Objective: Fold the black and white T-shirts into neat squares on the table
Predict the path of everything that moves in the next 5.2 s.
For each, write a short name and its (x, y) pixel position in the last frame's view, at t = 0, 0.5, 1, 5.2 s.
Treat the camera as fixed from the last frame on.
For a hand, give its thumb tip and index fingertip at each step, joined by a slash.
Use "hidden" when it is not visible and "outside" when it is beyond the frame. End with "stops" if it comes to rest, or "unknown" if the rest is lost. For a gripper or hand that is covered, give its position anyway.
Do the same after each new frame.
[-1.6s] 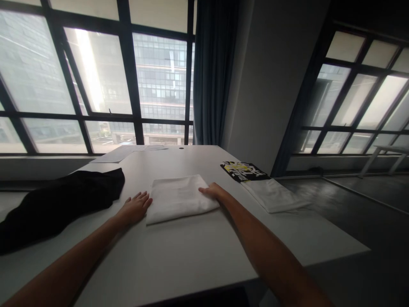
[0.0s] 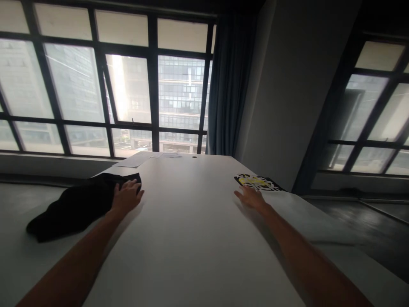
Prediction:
black T-shirt with pink lettering: (83, 205) (86, 205) (183, 209) (184, 203)
left hand: (143, 193)/(142, 186) (125, 186)/(124, 187) (174, 232)/(184, 204) unknown
right hand: (235, 191)/(238, 187) (216, 208)/(216, 202) unknown

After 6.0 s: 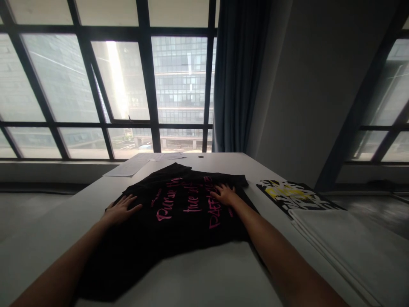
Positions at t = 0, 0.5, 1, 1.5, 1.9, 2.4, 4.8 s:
black T-shirt with pink lettering: (179, 213) (181, 213) (183, 225) (189, 225) (186, 235) (188, 238) (186, 231)
left hand: (140, 206)/(136, 196) (132, 217)/(132, 212) (101, 272)/(113, 240) unknown
right hand: (211, 192)/(215, 186) (232, 226)/(231, 219) (282, 233)/(282, 231) (322, 260)/(310, 254) (308, 263)/(292, 241) (313, 251)/(294, 232) (285, 226)/(287, 228)

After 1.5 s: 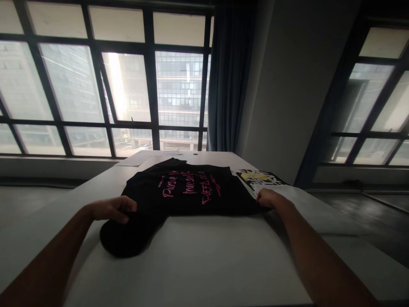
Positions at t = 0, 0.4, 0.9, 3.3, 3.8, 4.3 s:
black T-shirt with pink lettering: (184, 193) (182, 193) (183, 196) (182, 192) (181, 192) (182, 203)
right hand: (262, 204)/(257, 204) (255, 208)/(250, 200) (259, 202)/(251, 195) (245, 190)/(248, 193) (249, 197)/(248, 193) (251, 207)/(250, 200)

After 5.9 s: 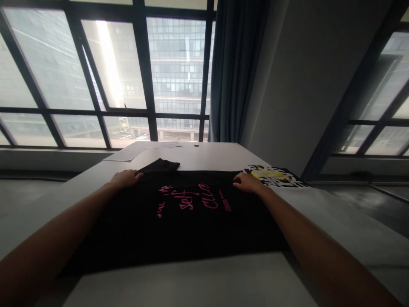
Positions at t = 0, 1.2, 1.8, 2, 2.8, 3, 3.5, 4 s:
black T-shirt with pink lettering: (185, 215) (175, 221) (177, 224) (178, 224) (182, 224) (185, 223) (183, 220) (182, 220)
left hand: (142, 174)/(138, 176) (102, 184)/(104, 180) (75, 205)/(86, 211) (78, 198)/(93, 205) (112, 233)/(111, 236) (123, 216)/(122, 214) (122, 184)/(118, 182) (116, 183)/(117, 182)
right hand: (235, 184)/(234, 182) (252, 202)/(245, 197) (260, 195)/(252, 192) (261, 196)/(253, 194) (267, 203)/(256, 196) (257, 199)/(257, 203) (251, 191)/(252, 183) (252, 183)/(250, 179)

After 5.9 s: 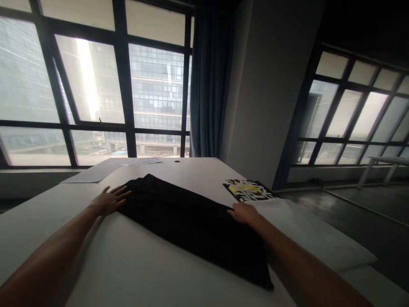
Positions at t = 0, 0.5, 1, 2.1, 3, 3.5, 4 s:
black T-shirt with pink lettering: (192, 221) (191, 225) (188, 247) (156, 243) (167, 227) (166, 244) (161, 262)
left hand: (127, 198)/(134, 194) (158, 222)/(158, 208) (158, 263)/(167, 262) (125, 202)/(123, 196) (154, 190)/(153, 184) (163, 277)/(164, 243) outside
right hand: (227, 213)/(233, 214) (226, 231)/(230, 222) (227, 244)/(227, 244) (166, 198)/(166, 194) (183, 192)/(188, 186) (188, 239)/(187, 224) outside

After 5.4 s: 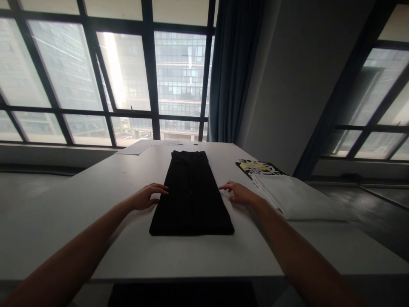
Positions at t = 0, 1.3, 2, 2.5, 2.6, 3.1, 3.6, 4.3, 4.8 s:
black T-shirt with pink lettering: (191, 190) (190, 181) (190, 189) (190, 192) (190, 190) (190, 191) (192, 198) (190, 185) (185, 186)
left hand: (161, 200)/(168, 195) (168, 192)/(166, 189) (175, 188)/(175, 185) (178, 192)/(178, 181) (176, 190)/(175, 180) (157, 197)/(166, 191) (163, 195)/(168, 195) (168, 187)/(166, 181) (178, 180)/(177, 178)
right hand: (230, 200)/(217, 192) (214, 189)/(213, 182) (206, 192)/(206, 181) (201, 192)/(203, 181) (203, 190)/(204, 181) (224, 194)/(214, 184) (217, 187)/(213, 189) (215, 184)/(214, 179) (199, 185)/(197, 176)

